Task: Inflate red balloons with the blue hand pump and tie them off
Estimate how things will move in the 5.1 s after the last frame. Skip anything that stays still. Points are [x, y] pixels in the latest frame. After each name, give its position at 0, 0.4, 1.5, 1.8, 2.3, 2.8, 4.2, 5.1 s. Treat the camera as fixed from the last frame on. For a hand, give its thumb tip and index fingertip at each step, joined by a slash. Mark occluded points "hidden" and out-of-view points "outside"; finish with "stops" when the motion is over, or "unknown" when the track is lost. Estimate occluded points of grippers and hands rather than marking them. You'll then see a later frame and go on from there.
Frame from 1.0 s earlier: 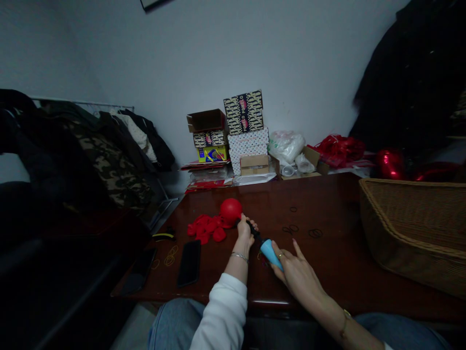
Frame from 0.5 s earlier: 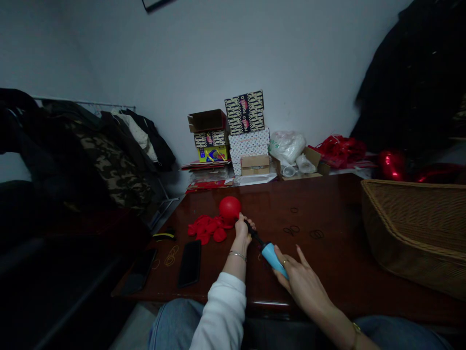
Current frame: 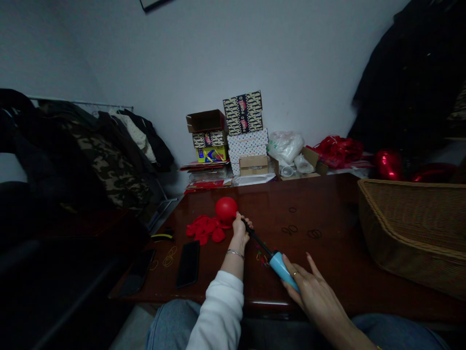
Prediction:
inflated red balloon: [226, 209] [235, 206] [234, 207] [233, 207] [228, 207] [234, 204] [233, 204] [226, 203]
blue hand pump: [282, 268] [266, 247] [268, 248] [266, 248] [283, 268] [266, 243] [264, 243] [276, 259]
right hand: [287, 279]/[281, 255] [271, 255]/[267, 238] [272, 256]/[269, 238] [270, 256]/[266, 238] [288, 281]/[283, 256] [270, 252]/[268, 234] [268, 249]/[265, 232] [281, 270]/[276, 249]

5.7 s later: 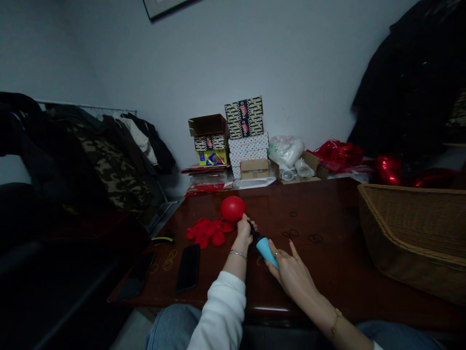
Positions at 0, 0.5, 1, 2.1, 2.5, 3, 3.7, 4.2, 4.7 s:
blue hand pump: [267, 252] [283, 271] [268, 250] [273, 257] [270, 251] [287, 273] [268, 250] [286, 274] [268, 251]
right hand: [271, 261]/[269, 243] [289, 284]/[284, 259] [272, 257]/[270, 239] [277, 266]/[273, 247] [272, 258]/[269, 240] [292, 287]/[287, 262] [271, 257]/[269, 240] [292, 291]/[286, 265] [272, 259]/[269, 240]

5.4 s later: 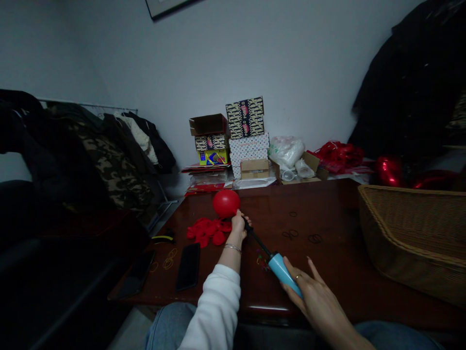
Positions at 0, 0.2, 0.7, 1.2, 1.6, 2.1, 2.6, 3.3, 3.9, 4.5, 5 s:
blue hand pump: [281, 269] [280, 270] [263, 244] [279, 265] [282, 267] [262, 242] [279, 264] [263, 242] [279, 266] [265, 248] [270, 259]
right hand: [286, 283]/[282, 258] [286, 284]/[282, 260] [265, 251]/[265, 234] [283, 278]/[279, 255] [287, 279]/[281, 256] [265, 249]/[264, 233] [283, 277]/[279, 255] [266, 248]/[265, 233] [284, 280]/[280, 255] [269, 255]/[267, 239] [274, 271]/[271, 250]

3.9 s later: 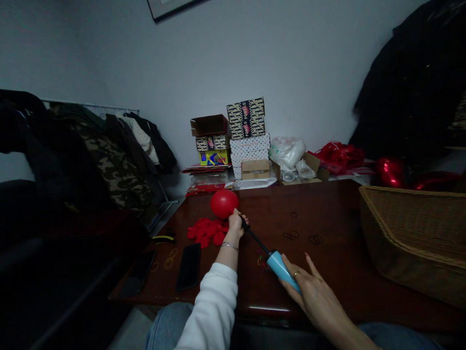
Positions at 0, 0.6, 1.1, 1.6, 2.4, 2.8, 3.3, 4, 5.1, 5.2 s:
blue hand pump: [280, 266] [265, 249] [271, 259] [283, 274] [269, 255] [281, 270] [263, 245] [282, 275] [276, 263] [280, 270]
right hand: [285, 281]/[280, 256] [269, 255]/[267, 239] [274, 271]/[271, 250] [288, 287]/[282, 262] [272, 264]/[270, 245] [287, 285]/[280, 261] [266, 252]/[266, 236] [286, 289]/[282, 264] [280, 275]/[276, 255] [285, 284]/[281, 261]

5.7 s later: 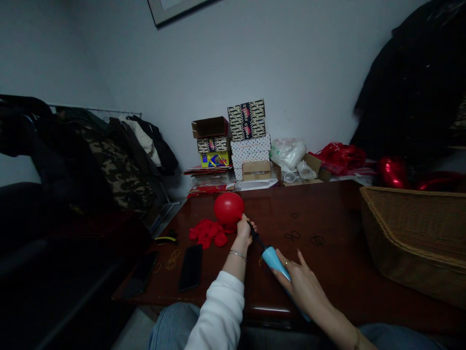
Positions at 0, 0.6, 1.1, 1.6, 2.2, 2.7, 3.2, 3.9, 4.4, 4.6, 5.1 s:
inflated red balloon: [229, 208] [228, 206] [226, 205] [231, 209] [219, 210] [230, 208] [223, 207] [225, 206] [228, 210] [226, 206] [224, 206]
blue hand pump: [274, 261] [274, 265] [278, 269] [263, 248] [281, 274] [265, 250] [267, 259] [268, 259] [263, 251] [272, 262] [271, 257]
left hand: [243, 213]/[248, 220] [238, 213]/[243, 219] [237, 212]/[241, 217] [243, 214]/[247, 220] [235, 213]/[239, 218] [242, 215]/[247, 220] [236, 213]/[240, 219] [238, 214]/[243, 220] [241, 215]/[246, 221] [237, 212]/[242, 217] [237, 211]/[241, 216]
right hand: [276, 269]/[274, 251] [279, 276]/[274, 255] [281, 281]/[276, 256] [266, 257]/[265, 238] [287, 288]/[282, 262] [267, 261]/[266, 241] [272, 270]/[269, 248] [273, 269]/[270, 248] [267, 261]/[266, 243] [275, 273]/[273, 250] [275, 267]/[272, 247]

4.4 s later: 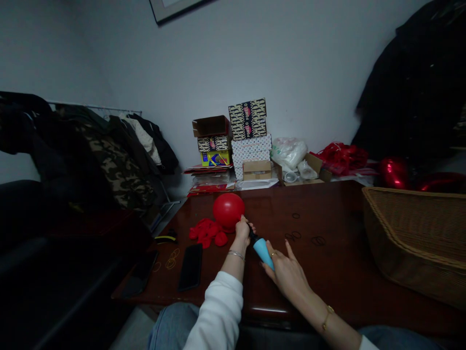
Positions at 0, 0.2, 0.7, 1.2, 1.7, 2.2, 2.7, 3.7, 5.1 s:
inflated red balloon: [229, 210] [226, 206] [225, 206] [223, 206] [222, 206] [227, 203] [227, 205] [230, 209] [217, 209]
blue hand pump: [264, 252] [272, 262] [272, 258] [262, 245] [279, 269] [264, 249] [267, 254] [264, 247] [280, 270]
right hand: [268, 262]/[266, 243] [276, 274]/[274, 251] [276, 268]/[273, 247] [264, 254]/[264, 236] [285, 283]/[281, 258] [267, 257]/[266, 238] [271, 263]/[270, 243] [266, 254]/[266, 236] [284, 283]/[280, 260]

